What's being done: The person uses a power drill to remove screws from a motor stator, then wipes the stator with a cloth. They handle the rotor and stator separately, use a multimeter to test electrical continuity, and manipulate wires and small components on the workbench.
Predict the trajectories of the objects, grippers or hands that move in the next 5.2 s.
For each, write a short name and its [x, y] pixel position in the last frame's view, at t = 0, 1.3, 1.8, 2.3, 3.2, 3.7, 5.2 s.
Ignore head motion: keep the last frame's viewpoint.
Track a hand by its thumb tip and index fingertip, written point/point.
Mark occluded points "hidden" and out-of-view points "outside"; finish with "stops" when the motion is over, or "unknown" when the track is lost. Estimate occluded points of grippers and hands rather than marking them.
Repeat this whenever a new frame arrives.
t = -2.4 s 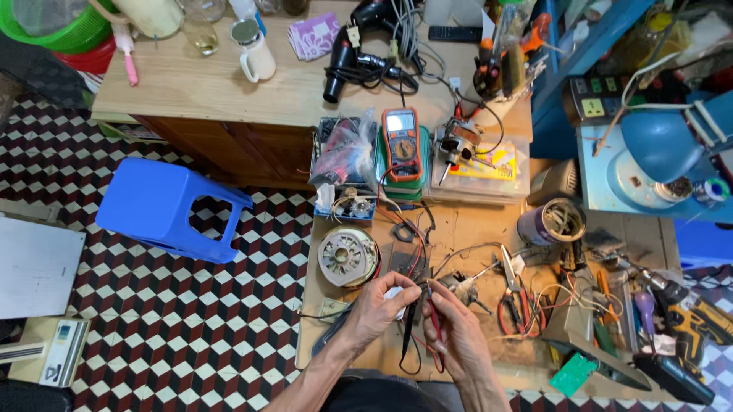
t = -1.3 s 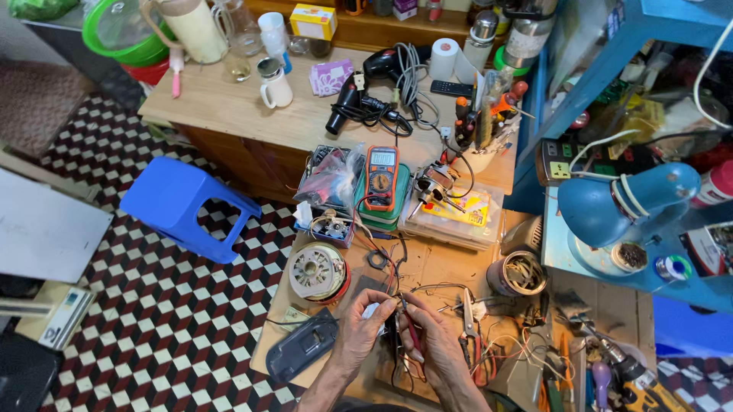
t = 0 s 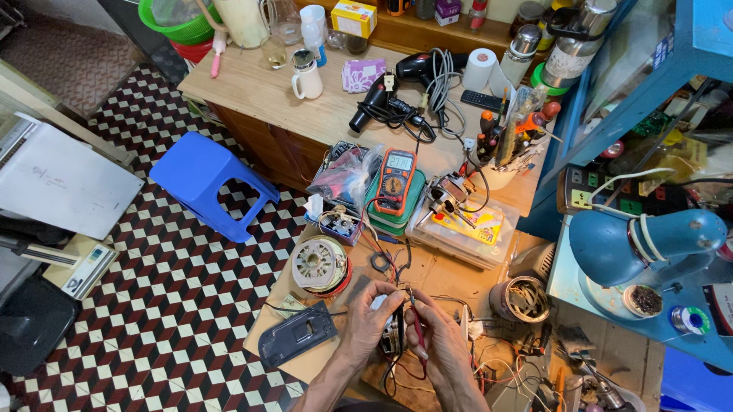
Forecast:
red multimeter probe: [418, 328] [417, 330] [418, 330] [416, 328] [416, 329] [416, 330] [471, 295]
black multimeter probe: [400, 320] [399, 322] [400, 321] [397, 319] [397, 320] [397, 321] [478, 284]
right hand: [422, 304]/[413, 290] [422, 306]/[414, 291] [423, 304]/[414, 290] [421, 304]/[412, 289] [421, 304]/[413, 288] [421, 305]/[413, 289] [393, 322]/[391, 306]

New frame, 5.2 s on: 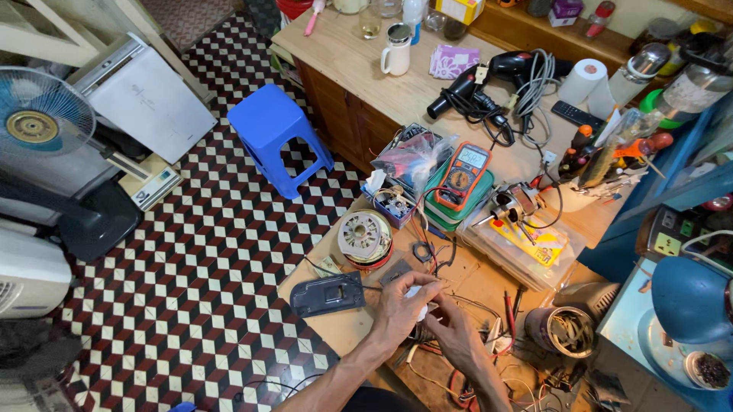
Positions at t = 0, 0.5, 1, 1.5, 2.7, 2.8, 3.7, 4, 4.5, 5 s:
black capacitor with wire leads: hidden [437, 324] [455, 262] [454, 183] [486, 300] [485, 302] hidden hidden hidden hidden
clear bag of pink and blue parts: [411, 158] [411, 158] [411, 158] [413, 167] [454, 232] [455, 234] [429, 296] [486, 286] [525, 158] [537, 156]
crumpled white tissue: [416, 296] hidden hidden hidden [392, 188] [401, 243] hidden hidden [409, 278] [352, 227]
left hand: [435, 286]/[436, 287] [420, 190]/[407, 165] [419, 186]/[417, 175] [413, 158]/[409, 149] [410, 183]/[411, 180] [422, 215]/[434, 246] [436, 274]/[445, 304] [470, 291]/[471, 319] [436, 262]/[446, 275] [371, 214]/[377, 222]
right hand: [425, 312]/[424, 297] [460, 314]/[446, 315] [457, 237]/[455, 244] [443, 189]/[450, 192] [497, 270]/[514, 262] [497, 274]/[517, 259] [464, 303]/[470, 298] [518, 295]/[517, 292] [564, 162]/[566, 165] [567, 140]/[576, 141]

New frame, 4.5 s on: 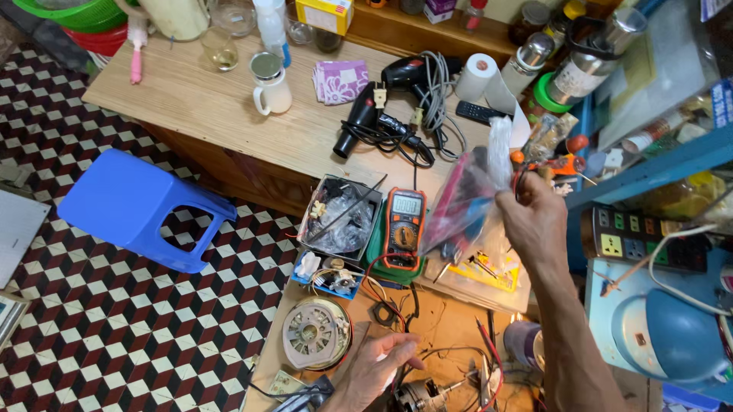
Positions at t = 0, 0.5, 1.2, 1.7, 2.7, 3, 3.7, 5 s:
clear bag of pink and blue parts: [467, 204] [458, 165] stops
clear bag of black parts: [344, 223] [344, 223] [344, 223] [343, 224] [351, 227] [348, 240] [354, 230] [421, 246]
short black cable piece: [349, 207] [349, 207] [360, 197] [325, 178] [332, 169] [330, 164] [317, 164] [347, 175]
crumpled white tissue: [387, 368] [296, 326] [307, 268] [313, 233] hidden hidden hidden hidden
left hand: [411, 343]/[421, 341] [314, 303]/[323, 301] [343, 226]/[333, 222] [325, 226]/[315, 221] [333, 211]/[331, 206] [334, 213]/[329, 205] [350, 211]/[340, 205] [349, 226]/[343, 209]
right hand: [506, 195]/[506, 195] [480, 141]/[487, 139] [378, 227]/[378, 223] [349, 230]/[359, 225] [398, 255]/[404, 257] [375, 300]/[381, 303] [366, 263]/[380, 252] [490, 256]/[496, 256]

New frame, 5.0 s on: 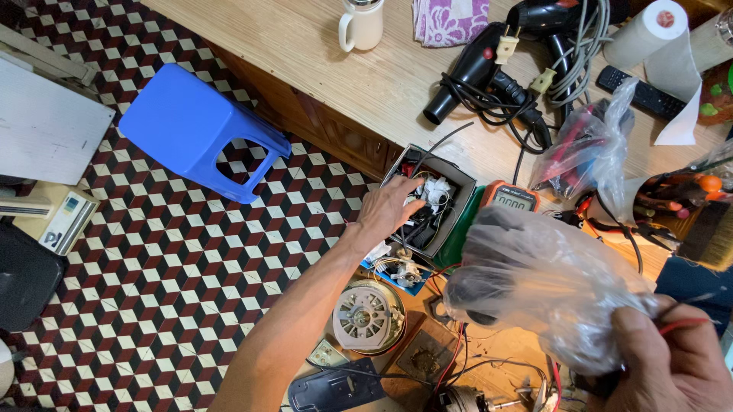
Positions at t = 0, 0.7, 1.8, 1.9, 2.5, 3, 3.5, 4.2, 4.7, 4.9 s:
clear bag of black parts: [538, 286] [559, 381] [517, 357] [519, 354] [496, 343] [494, 351] stops
short black cable piece: [433, 147] [452, 151] [415, 148] [408, 143] [437, 181] [460, 173] [443, 173] [441, 142] [471, 155] [457, 142]
crumpled white tissue: hidden [409, 167] [378, 195] [376, 199] hidden hidden hidden [394, 181] [416, 181] [424, 181]
left hand: [420, 204]/[416, 182] [431, 167]/[428, 163] [401, 200]/[392, 193] [399, 203]/[389, 197] [410, 212]/[391, 189] [438, 189]/[433, 181] [416, 204]/[417, 187] [405, 185]/[406, 175] [427, 193]/[430, 188] [433, 193]/[430, 172]
right hand: [626, 315]/[632, 314] outside [563, 390]/[562, 394] [562, 386]/[562, 393] [526, 375]/[524, 377] [538, 401]/[544, 397] [533, 398]/[538, 394] [511, 386]/[516, 378] [517, 406]/[520, 398] [516, 403]/[518, 395]

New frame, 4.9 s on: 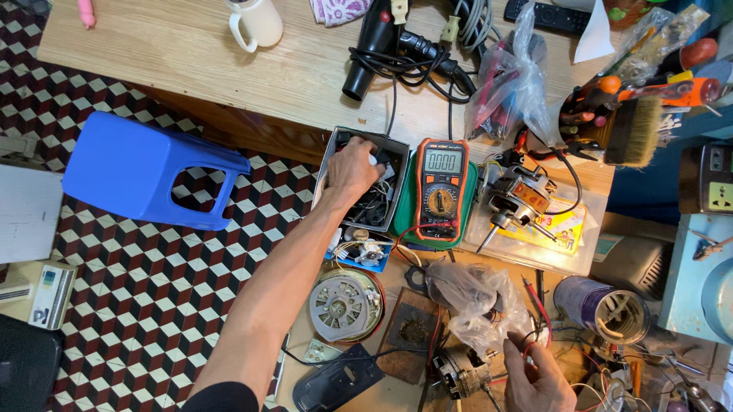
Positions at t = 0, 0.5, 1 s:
clear bag of black parts: [476, 302] [475, 299] [489, 312]
short black cable piece: [393, 112] [383, 89] [365, 157]
small black box component: hidden [377, 147] [388, 183]
crumpled white tissue: [372, 159] [358, 163] [359, 198]
left hand: [384, 168]/[376, 149] [382, 162]/[371, 141] [384, 200]/[382, 167]
right hand: [509, 347]/[511, 339] [495, 337]/[498, 329] [407, 177]/[407, 170]

